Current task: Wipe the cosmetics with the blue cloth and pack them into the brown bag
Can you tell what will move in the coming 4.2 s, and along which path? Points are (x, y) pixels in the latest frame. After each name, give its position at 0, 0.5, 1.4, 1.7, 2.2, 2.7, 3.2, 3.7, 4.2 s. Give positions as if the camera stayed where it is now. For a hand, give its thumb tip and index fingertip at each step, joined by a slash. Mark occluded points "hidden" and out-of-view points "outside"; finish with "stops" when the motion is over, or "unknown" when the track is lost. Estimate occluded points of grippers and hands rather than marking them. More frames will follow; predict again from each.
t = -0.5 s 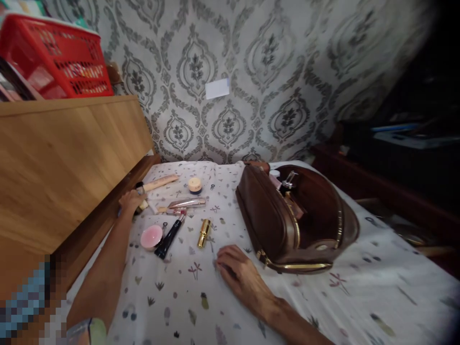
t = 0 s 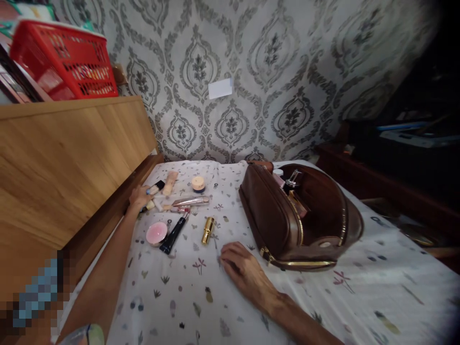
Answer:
blue cloth: hidden hidden (197, 258) (182, 263) (192, 273) (181, 283) (178, 301) (194, 271) (205, 287)
foundation bottle with black cap: (155, 188) (169, 203) (215, 254) (209, 255) (210, 261) (205, 275) (206, 277) (210, 266) (223, 263)
right hand: (223, 259)/(219, 265) (224, 258)/(216, 253) (218, 266)/(217, 251) (218, 262)/(216, 249) (217, 270)/(215, 254) (219, 274)/(214, 259) (218, 284)/(215, 258) (218, 272)/(212, 249) (223, 278)/(215, 257)

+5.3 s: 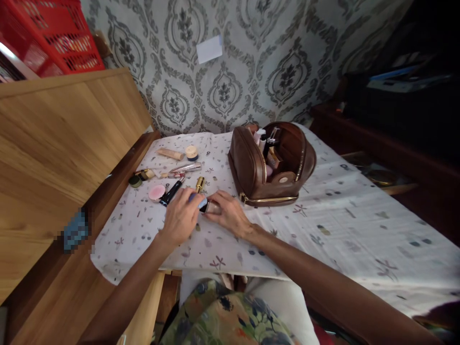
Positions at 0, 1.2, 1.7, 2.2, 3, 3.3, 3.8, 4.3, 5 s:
blue cloth: (202, 203) hidden (194, 226) (211, 210) (232, 203) (241, 199) (272, 204) (271, 208) (270, 209)
foundation bottle with black cap: (203, 206) (212, 194) (212, 197) (232, 186) (254, 187) (281, 170) (297, 155) (282, 165) (283, 171)
right hand: (204, 213)/(205, 203) (211, 199)/(210, 183) (219, 190)/(212, 189) (239, 180)/(236, 171) (253, 188)/(243, 174) (276, 164)/(272, 154) (293, 153)/(288, 149) (285, 164)/(280, 158) (287, 163)/(282, 157)

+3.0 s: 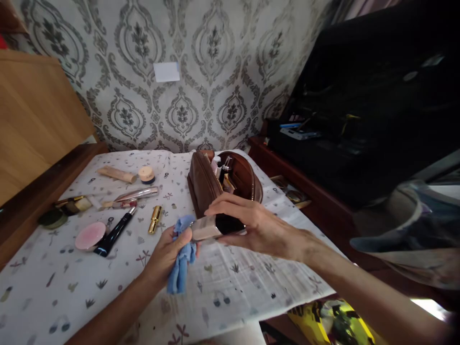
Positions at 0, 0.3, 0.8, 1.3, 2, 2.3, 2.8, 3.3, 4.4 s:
blue cloth: (192, 252) (202, 248) (231, 241) (230, 245) stops
foundation bottle with black cap: (214, 226) (239, 209) (247, 185) (235, 192) (236, 197) (236, 197) (236, 195) stops
right hand: (215, 238)/(204, 220) (238, 214)/(232, 199) (246, 189)/(241, 183) (238, 195)/(234, 188) (240, 192)/(235, 186) (238, 190)/(234, 187) (240, 198)/(234, 185) (236, 198)/(229, 184) (239, 194)/(231, 182)

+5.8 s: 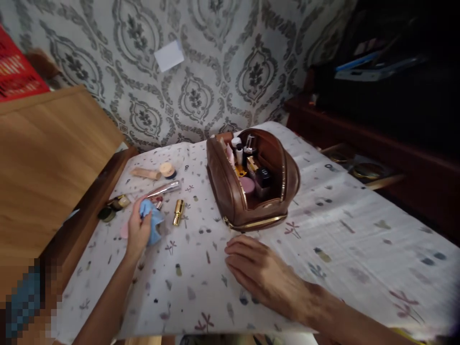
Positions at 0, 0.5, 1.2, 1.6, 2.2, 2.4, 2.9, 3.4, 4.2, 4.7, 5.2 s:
blue cloth: (152, 219) (178, 220) (171, 218) (164, 225) (160, 228) (160, 228) (179, 226) (177, 225) (191, 231) (202, 236) (209, 244)
gold lipstick: (178, 213) (186, 231) (184, 226) (179, 225) (177, 225) (176, 225) (189, 223) (188, 218) (213, 253) (210, 250) (248, 228)
left hand: (151, 210)/(149, 196) (176, 224)/(182, 218) (177, 219)/(175, 221) (168, 214)/(168, 225) (161, 210)/(167, 221) (162, 212)/(167, 222) (179, 226)/(182, 214) (182, 231)/(179, 230) unknown
right hand: (230, 264)/(226, 270) (183, 231)/(180, 214) (182, 233)/(182, 216) (177, 229)/(184, 228) (178, 233)/(178, 225) (176, 229)/(190, 239) (177, 228)/(185, 225) (178, 224)/(185, 218) (220, 265)/(212, 264) (214, 267)/(219, 266) (248, 245)/(237, 227)

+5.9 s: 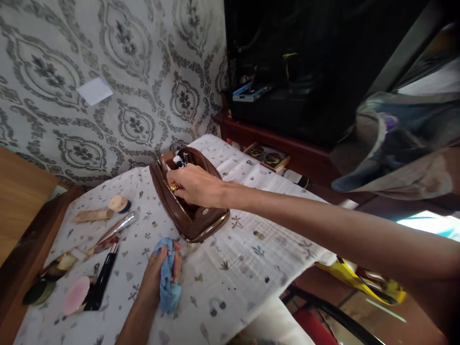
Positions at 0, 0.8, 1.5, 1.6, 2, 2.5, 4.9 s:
right hand: (181, 188)/(175, 189) (175, 193)/(172, 195) (180, 188)/(175, 190) (180, 182)/(177, 187) (201, 221)/(201, 221) (208, 229)/(194, 223) (128, 286)/(132, 287)

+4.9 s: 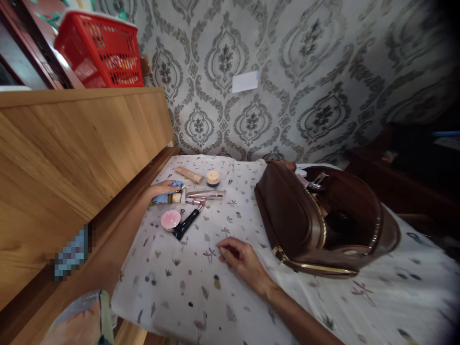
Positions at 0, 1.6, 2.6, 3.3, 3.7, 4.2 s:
blue cloth: hidden (214, 232) (213, 240) (216, 245) (224, 244) (229, 247)
right hand: (219, 249)/(217, 251) (230, 240)/(227, 228) (232, 244)/(230, 236) (238, 240)/(228, 244) (239, 237)/(235, 233) (240, 236)/(235, 234)

